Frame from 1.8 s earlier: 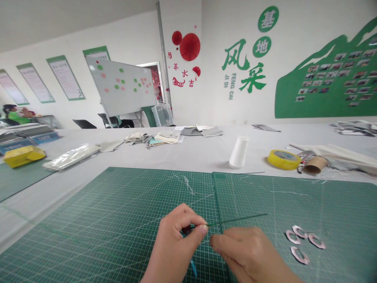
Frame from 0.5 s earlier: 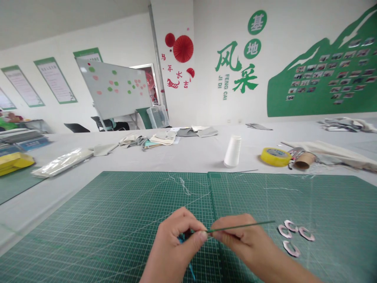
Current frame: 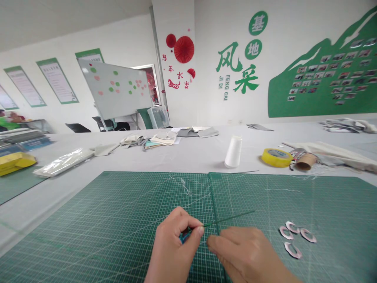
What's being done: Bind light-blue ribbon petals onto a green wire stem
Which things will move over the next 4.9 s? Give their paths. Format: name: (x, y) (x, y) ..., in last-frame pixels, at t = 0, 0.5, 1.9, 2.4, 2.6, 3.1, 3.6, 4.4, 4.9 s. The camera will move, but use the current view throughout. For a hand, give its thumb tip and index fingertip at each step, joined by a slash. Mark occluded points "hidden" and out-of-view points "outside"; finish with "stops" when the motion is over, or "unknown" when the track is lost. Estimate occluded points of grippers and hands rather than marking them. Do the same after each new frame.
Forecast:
light-blue ribbon flower on green wire stem: (203, 226) (211, 236) (189, 213) (190, 213) (198, 221) (205, 236) (206, 239) (181, 210) (181, 207)
left hand: (197, 227)/(203, 238) (199, 232)/(210, 242) (183, 215)/(188, 220) (187, 213)/(190, 220) (195, 223)/(199, 229) (199, 234)/(205, 244) (201, 238)/(207, 247) (180, 209)/(182, 215) (181, 206)/(181, 209)
right hand: (222, 245)/(221, 264) (230, 230)/(228, 249) (230, 210)/(231, 223) (238, 195)/(230, 180) (223, 219)/(209, 199) (227, 214)/(225, 223) (224, 225)/(224, 232) (265, 276)/outside (247, 217)/(236, 211)

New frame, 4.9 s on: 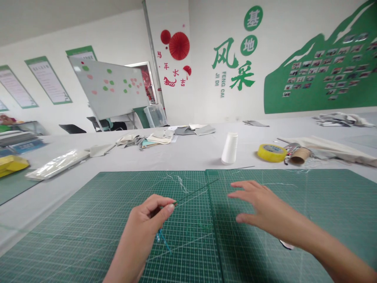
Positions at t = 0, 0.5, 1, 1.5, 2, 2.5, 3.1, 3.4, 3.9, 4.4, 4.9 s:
light-blue ribbon flower on green wire stem: (176, 204) (204, 216) (207, 215) (206, 217) (206, 218) (217, 240) (219, 247) (223, 245) (199, 216) (176, 197) (187, 206)
left hand: (176, 204)/(176, 207) (205, 217)/(210, 223) (203, 215)/(208, 218) (199, 217)/(207, 222) (196, 218)/(208, 221) (209, 236)/(221, 249) (208, 242)/(220, 257) (213, 240)/(226, 247) (189, 215)/(201, 217) (170, 200)/(174, 200) (182, 206)/(187, 210)
right hand: (242, 212)/(232, 206) (207, 231)/(201, 214) (212, 225)/(209, 237) (222, 220)/(215, 229) (227, 205)/(226, 214) (226, 209)/(228, 217) (221, 211)/(222, 219) (217, 228)/(222, 236) (231, 218)/(233, 230) (242, 194)/(236, 196) (223, 211)/(216, 199)

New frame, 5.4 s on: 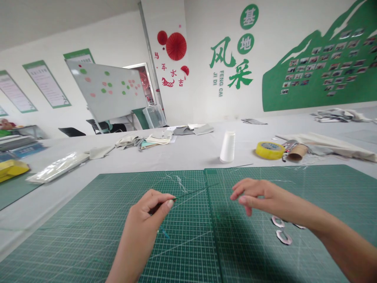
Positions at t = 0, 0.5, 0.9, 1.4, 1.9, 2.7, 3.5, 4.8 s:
light-blue ribbon flower on green wire stem: (175, 199) (201, 214) (198, 212) (196, 210) (200, 220) (211, 237) (186, 205) (209, 233)
left hand: (173, 200)/(176, 202) (198, 214)/(204, 218) (196, 212)/(201, 214) (190, 215)/(197, 217) (191, 219)/(201, 223) (207, 234)/(212, 244) (183, 207)/(187, 211) (207, 232)/(208, 243)
right hand: (240, 201)/(246, 212) (200, 224)/(196, 211) (208, 223)/(203, 233) (222, 216)/(213, 222) (225, 195)/(225, 204) (214, 204)/(217, 213) (206, 252)/(228, 275) (212, 210)/(216, 220)

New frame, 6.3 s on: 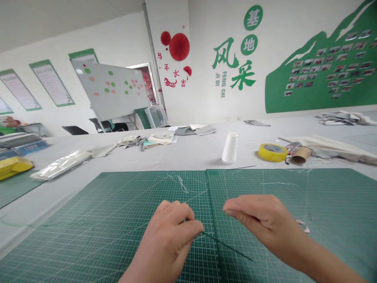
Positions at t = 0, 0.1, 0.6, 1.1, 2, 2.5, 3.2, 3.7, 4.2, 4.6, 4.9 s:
light-blue ribbon flower on green wire stem: (204, 233) (208, 242) (197, 209) (179, 201) (205, 212) (203, 213) (207, 213) (193, 202) (204, 211) (210, 224) (208, 223)
left hand: (191, 225)/(203, 238) (197, 233)/(209, 247) (192, 211)/(199, 212) (172, 200)/(181, 203) (199, 208)/(206, 215) (198, 210)/(205, 217) (202, 210)/(210, 217) (188, 200)/(194, 207) (198, 207)/(205, 215) (204, 220)/(215, 231) (204, 222)/(211, 220)
right hand: (227, 210)/(223, 219) (225, 209)/(224, 221) (214, 217)/(223, 234) (250, 231)/(254, 241) (237, 242)/(226, 229) (280, 273)/outside (246, 272)/(229, 210) unknown

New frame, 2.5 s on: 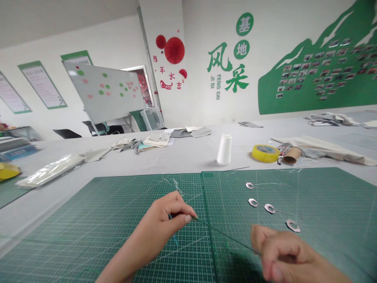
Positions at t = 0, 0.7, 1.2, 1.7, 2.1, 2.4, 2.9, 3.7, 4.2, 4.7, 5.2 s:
light-blue ribbon flower on green wire stem: (196, 218) (199, 218) (186, 207) (196, 216) (203, 229) (201, 228) (196, 231) (197, 212) (198, 211) (203, 206) (207, 197)
left hand: (191, 214)/(197, 221) (194, 215)/(202, 222) (180, 205)/(187, 212) (190, 212)/(198, 220) (197, 225)/(207, 235) (197, 226)/(203, 224) (195, 236)/(201, 225) (209, 215)/(207, 212) (215, 222)/(219, 216) (210, 218)/(212, 231) (214, 233)/(224, 249)
right hand: (269, 275)/outside (237, 276)/(221, 213) unknown

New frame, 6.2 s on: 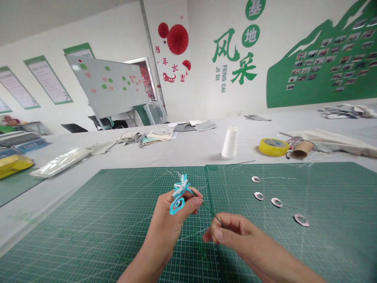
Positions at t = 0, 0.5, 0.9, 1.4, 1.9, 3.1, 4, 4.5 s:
light-blue ribbon flower on green wire stem: (187, 192) (173, 185) (180, 185) (194, 185) (215, 197) (228, 192) (228, 198) (207, 193)
left hand: (202, 198)/(202, 202) (187, 186)/(185, 186) (191, 189)/(191, 194) (198, 196)/(199, 201) (211, 209)/(217, 216) (219, 215)/(217, 223) (211, 208)/(214, 219) (187, 198)/(192, 204)
right hand: (212, 229)/(220, 242) (212, 221)/(218, 232) (214, 209)/(218, 222) (219, 207)/(220, 218) (206, 213)/(206, 220) (222, 203)/(222, 212) (218, 214)/(214, 222) (234, 213)/(225, 214)

